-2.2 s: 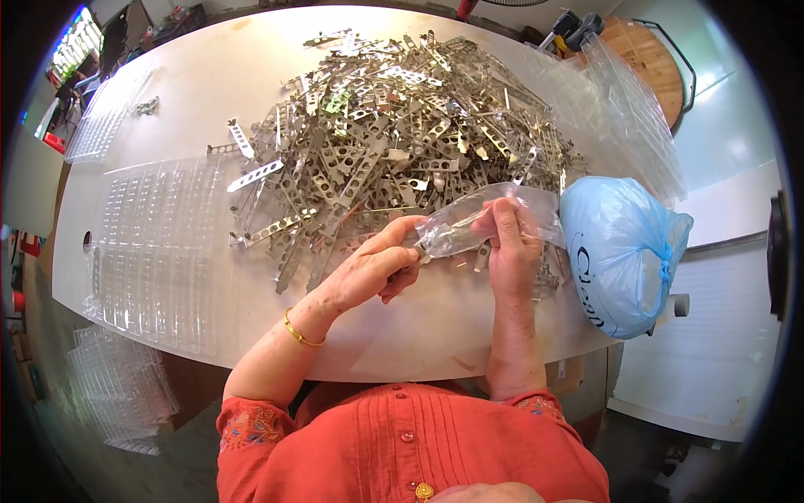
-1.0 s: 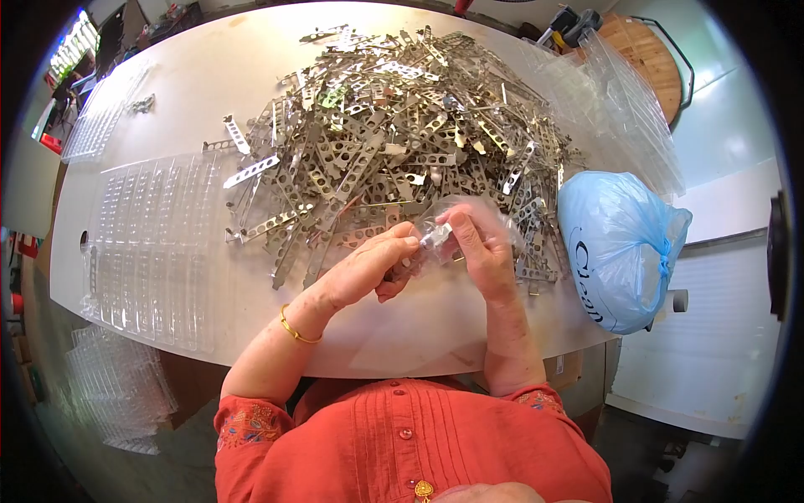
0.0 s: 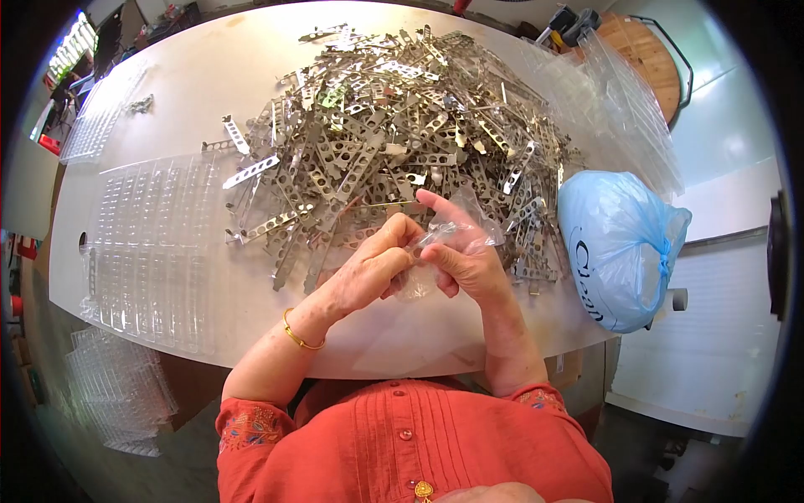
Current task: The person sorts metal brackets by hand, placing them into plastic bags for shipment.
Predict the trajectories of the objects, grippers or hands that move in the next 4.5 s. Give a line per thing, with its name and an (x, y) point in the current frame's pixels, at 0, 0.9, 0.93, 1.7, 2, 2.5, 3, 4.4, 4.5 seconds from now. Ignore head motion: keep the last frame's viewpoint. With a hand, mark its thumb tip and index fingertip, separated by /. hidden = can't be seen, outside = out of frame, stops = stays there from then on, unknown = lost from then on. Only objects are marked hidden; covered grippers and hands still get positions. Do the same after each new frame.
small clear plastic bag: (447, 236) (422, 235) (421, 235) (433, 226) (437, 239) (443, 234) (443, 211) (445, 218) (444, 218)
perforated metal bracket: (425, 240) (421, 229) (420, 229) (432, 230) (446, 226) (450, 220) (448, 202) stops
left hand: (412, 251)/(422, 249) (400, 236)/(410, 239) (400, 236)/(412, 237) (424, 243)/(419, 254) (395, 213)/(416, 228) (406, 232)/(407, 230) (385, 213)/(385, 211) (409, 225)/(403, 206) (405, 223)/(397, 211)
right hand: (430, 248)/(429, 197) (415, 256)/(415, 205) (414, 256)/(414, 205) (434, 239)/(431, 234) (471, 218)/(464, 216) (483, 209)/(472, 209) (491, 206)/(487, 201) stops

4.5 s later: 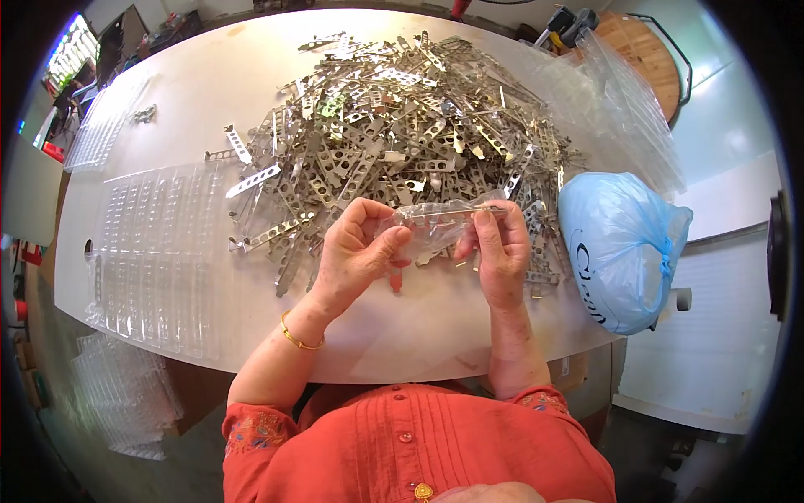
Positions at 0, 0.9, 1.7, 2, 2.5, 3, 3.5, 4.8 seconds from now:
small clear plastic bag: (442, 224) (453, 223) (455, 227) (456, 235) (448, 246) (104, 195) (85, 202) hidden
perforated metal bracket: (450, 213) (456, 216) (452, 224) (451, 237) (444, 250) (113, 189) (88, 199) hidden
left hand: (404, 230)/(395, 218) (406, 235)/(406, 232) (405, 241)/(403, 231) (421, 256)/(415, 234) (403, 280)/(402, 276) (108, 216)/(107, 212) (85, 216)/(87, 216) (101, 196)/(96, 200)
right hand: (483, 216)/(481, 210) (478, 217)/(474, 206) (479, 220)/(482, 216) (463, 233)/(464, 228) (438, 255)/(441, 239) (447, 262)/(436, 246) (421, 253)/(417, 248) (406, 265)/(409, 257)

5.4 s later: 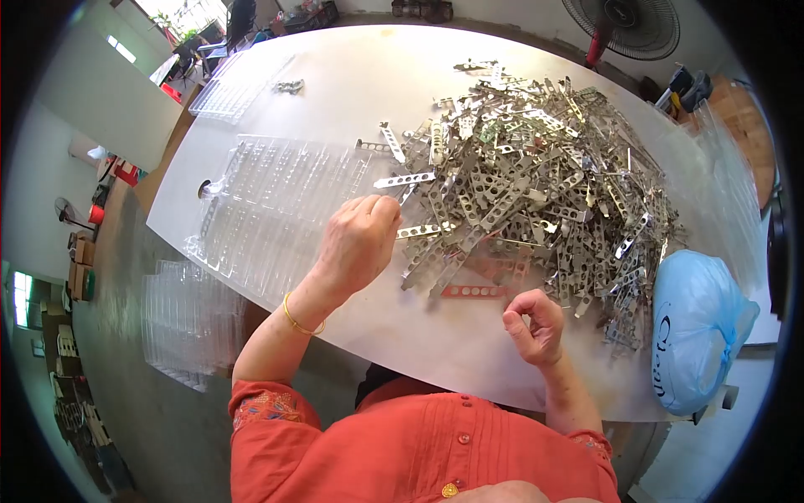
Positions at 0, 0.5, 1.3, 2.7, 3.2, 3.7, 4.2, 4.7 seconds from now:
perforated metal bracket: hidden hidden hidden (528, 250) (533, 254) (531, 214) (536, 214) (529, 222)
left hand: (397, 219)/(394, 219) (430, 180)/(423, 178) (439, 154)/(431, 151) (507, 244)/(511, 246) (493, 237)/(497, 234) (482, 197)/(490, 192) (487, 196)/(498, 191) (480, 197)/(492, 194)
right hand: (509, 314)/(518, 313) (506, 316)/(516, 316) (498, 325)/(508, 322) (571, 272)/(573, 262) (558, 274)/(566, 249) (564, 237)/(572, 210) (569, 238)/(576, 214) (556, 253)/(569, 224)

